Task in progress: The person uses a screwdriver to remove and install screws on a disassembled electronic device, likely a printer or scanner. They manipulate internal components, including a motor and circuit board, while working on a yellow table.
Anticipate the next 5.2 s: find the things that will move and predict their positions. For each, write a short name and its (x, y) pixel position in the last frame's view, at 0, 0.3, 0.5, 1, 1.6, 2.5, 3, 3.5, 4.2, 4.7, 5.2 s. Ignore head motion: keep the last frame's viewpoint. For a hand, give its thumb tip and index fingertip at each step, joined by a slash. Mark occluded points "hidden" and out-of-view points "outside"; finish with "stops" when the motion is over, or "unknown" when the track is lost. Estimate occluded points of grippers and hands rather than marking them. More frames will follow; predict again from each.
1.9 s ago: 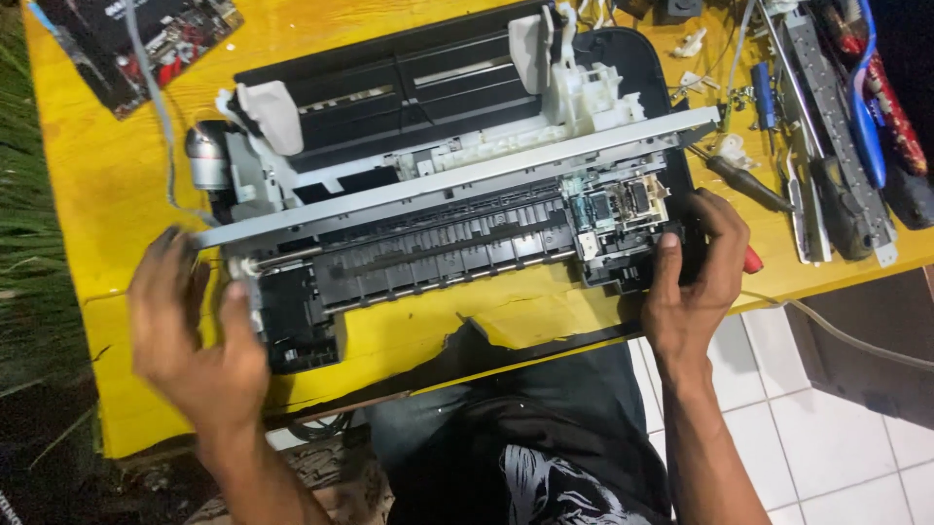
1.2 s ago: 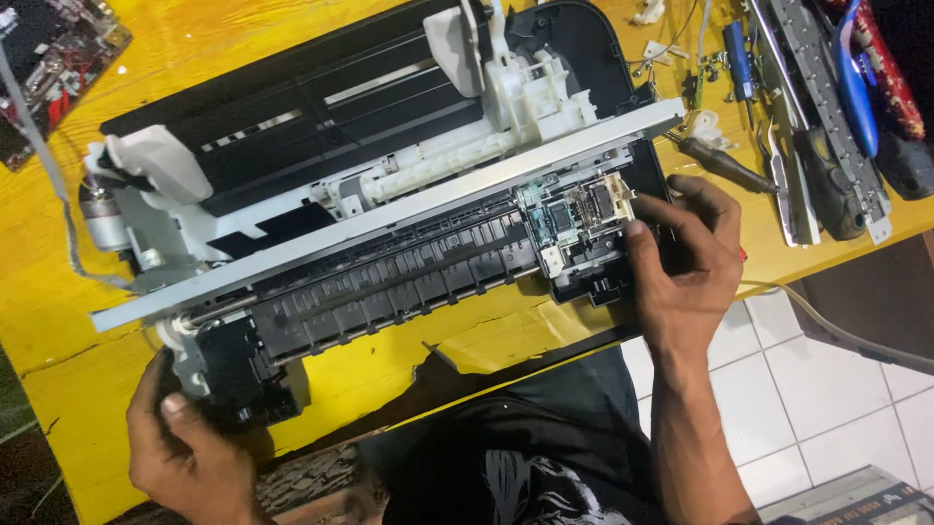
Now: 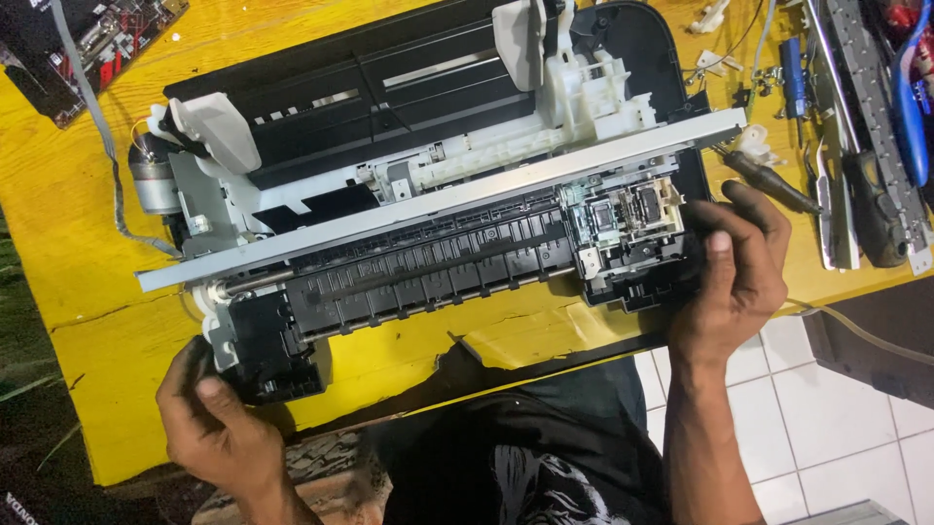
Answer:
disassembled printer chassis: (435, 209) (433, 206) (434, 208) (431, 211) (414, 213) (383, 219) stops
small silver cylindrical motor: (155, 181) (155, 181) (155, 181) (155, 181) (155, 181) (128, 178) (137, 200) (159, 227) (175, 226) (172, 228) (169, 233)
left hand: (207, 379)/(195, 349) (207, 381)/(196, 351) (213, 386)/(200, 351) (227, 388)/(196, 357) (228, 393)/(197, 363) (154, 168)/(53, 227) (117, 186)/(125, 170) (180, 208)/(116, 247) (198, 207)/(125, 246) (190, 218)/(157, 244) (186, 216)/(124, 250)
right hand: (724, 234)/(700, 207) (722, 236)/(695, 209) (704, 226)/(687, 206) (696, 223)/(683, 201) (684, 239)/(693, 195) (686, 230)/(701, 192) (566, 309)/(617, 247) (544, 298)/(586, 251) (546, 300)/(584, 249) (545, 298)/(586, 248) (546, 302)/(592, 250)

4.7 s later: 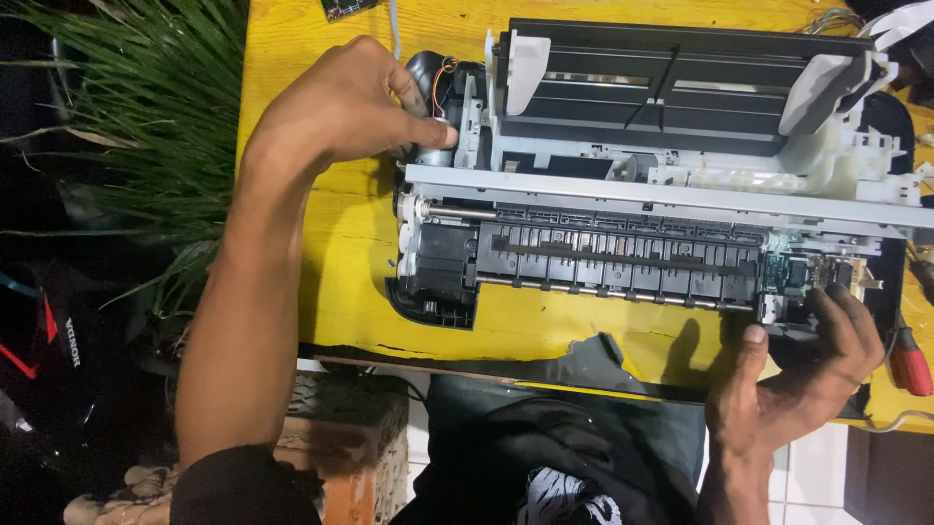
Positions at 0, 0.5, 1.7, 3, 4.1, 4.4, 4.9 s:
small silver cylindrical motor: (435, 141) (434, 144) (432, 126) (438, 125) (435, 114) (427, 104) (429, 112)
left hand: (450, 139)/(414, 150) (444, 136)/(397, 144) (453, 126)/(424, 111) (456, 120)/(411, 127) (443, 85)/(379, 104) (428, 72)/(402, 79) (432, 84)/(411, 86)
right hand: (761, 324)/(817, 294) (760, 328)/(820, 298) (622, 160)/(627, 161) (607, 176)/(624, 168) (610, 176)/(625, 172) (610, 181)/(624, 171) (607, 185)/(624, 174)

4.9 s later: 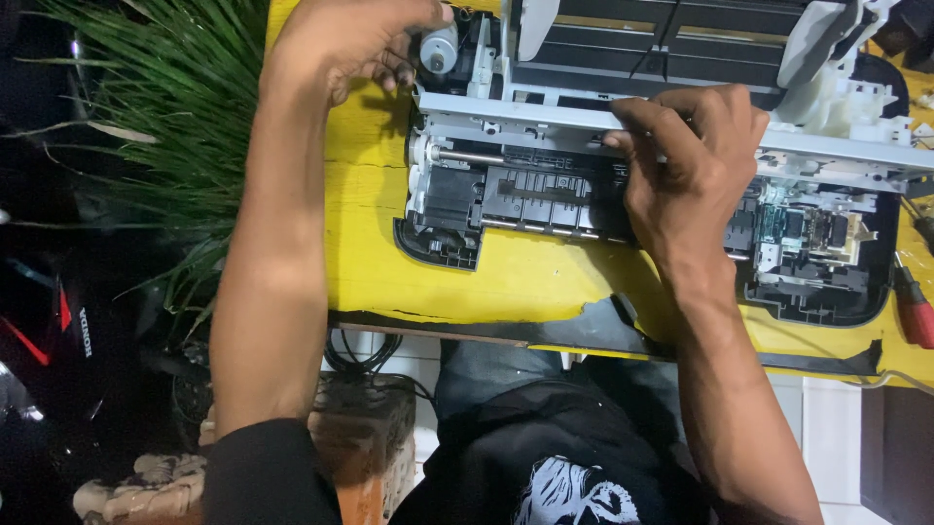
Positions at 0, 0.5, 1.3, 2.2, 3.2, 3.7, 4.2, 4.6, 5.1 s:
small silver cylindrical motor: (439, 45) (449, 74) (454, 67) (455, 57) (448, 71) stops
left hand: (443, 17)/(423, 23) (466, 62)/(402, 57) (461, 45)/(431, 79) (461, 30)/(435, 31) (442, 61)/(426, 63) (444, 68)/(431, 68) (450, 73)/(425, 67) (450, 72)/(439, 67) (442, 74)/(446, 80)

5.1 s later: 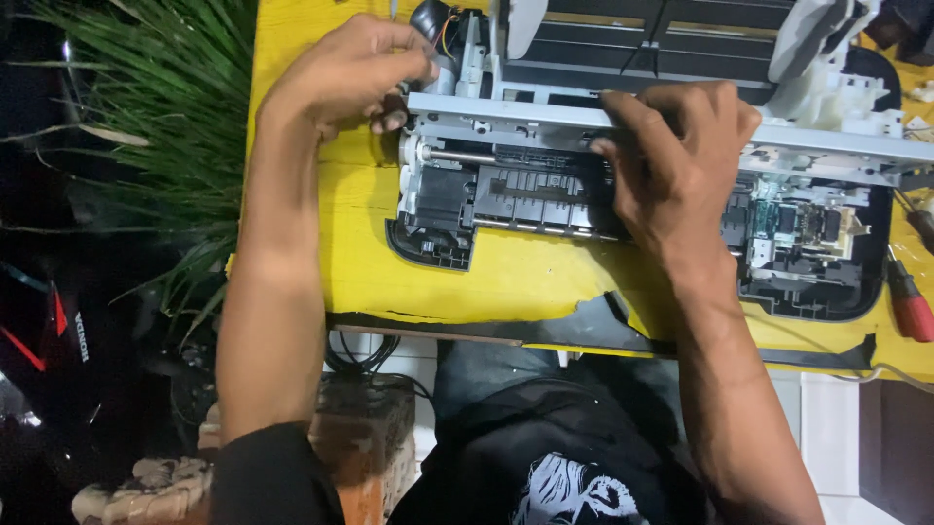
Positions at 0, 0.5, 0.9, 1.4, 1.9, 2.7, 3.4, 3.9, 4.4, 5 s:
left hand: (430, 74)/(434, 80) (432, 65)/(430, 77) (438, 64)/(437, 75) (428, 68)/(454, 54) (424, 90)/(452, 60) (427, 110)/(448, 44) (435, 72)/(449, 56) (436, 68)/(454, 57) (382, 62)/(372, 26) outside
right hand: (593, 134)/(612, 94) (639, 111)/(617, 98) (649, 123)/(624, 97) (651, 121)/(622, 94) (656, 128)/(621, 97) (612, 130)/(655, 76) (696, 200)/(717, 177) (700, 205)/(716, 183) (789, 288)/(795, 273) outside

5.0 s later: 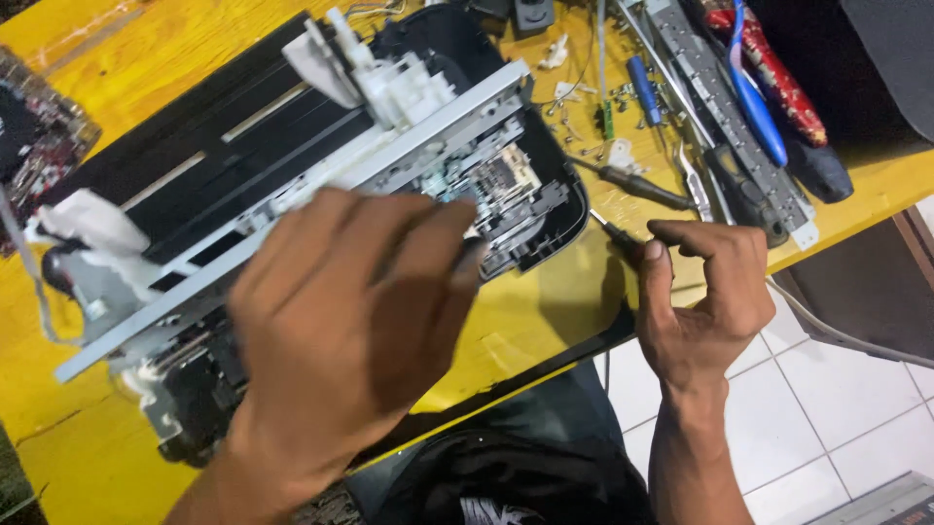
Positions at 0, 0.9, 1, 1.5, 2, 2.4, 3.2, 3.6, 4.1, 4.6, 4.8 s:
red-handled screwdriver: (625, 242) (625, 242) (625, 242) (625, 242) (625, 242) (625, 242) (625, 242) (625, 242) (625, 242) (633, 235) (606, 301)
small metal screw: hidden hidden hidden hidden hidden hidden hidden (591, 173) (544, 247) (456, 267) (433, 289)
left hand: (481, 230)/(466, 210) (543, 91)/(567, 74) (543, 99)/(567, 71) (565, 88)/(596, 55) (561, 91)/(596, 61) (562, 92)/(596, 47) (587, 56)/outside (586, 152)/(574, 192) (542, 246)/(542, 241) (451, 279)/(458, 260) (435, 306)/(428, 272)
right hand: (658, 234)/(660, 231) (587, 119)/(593, 104) (582, 111)/(587, 106) (574, 88)/(579, 112) (585, 88)/(593, 121) (587, 80)/(601, 87) (608, 57)/(621, 60) (593, 188)/(606, 186) (614, 249)/(618, 235) (631, 253)/(648, 224) (598, 303)/(599, 288)

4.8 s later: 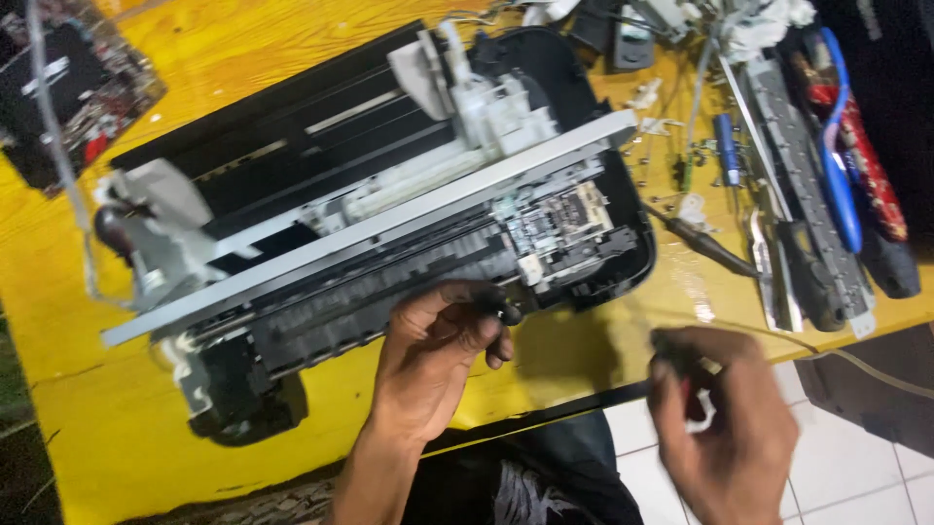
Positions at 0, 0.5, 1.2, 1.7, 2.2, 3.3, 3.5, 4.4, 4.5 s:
small silver cylindrical motor: hidden (130, 295) (130, 295) (130, 295) (130, 295) (140, 278) (140, 278) (120, 288) (134, 281)
red-handled screwdriver: (671, 357) (383, 462) (270, 484) (249, 502) (275, 497) (220, 505) (227, 502) (217, 495) (199, 486)
small metal screw: (501, 315) (378, 365) (300, 385) (287, 404) (289, 392) (249, 411) (252, 410) (240, 401) (221, 377)
left hand: (500, 333)/(497, 296) (371, 379)/(378, 356) (286, 396)/(323, 379) (270, 414)/(300, 398) (291, 427)/(303, 405) (171, 338)/(127, 243) (157, 326)/(126, 246) (86, 324)/(120, 254) (93, 274)/(134, 254)
right hand: (665, 359)/(668, 344) (440, 447)/(431, 409) (343, 455)/(344, 422) (332, 467)/(325, 432) (331, 461)/(335, 440) (280, 492)/(283, 446) (286, 487)/(286, 448) (278, 479)/(279, 440) (267, 471)/(256, 424)

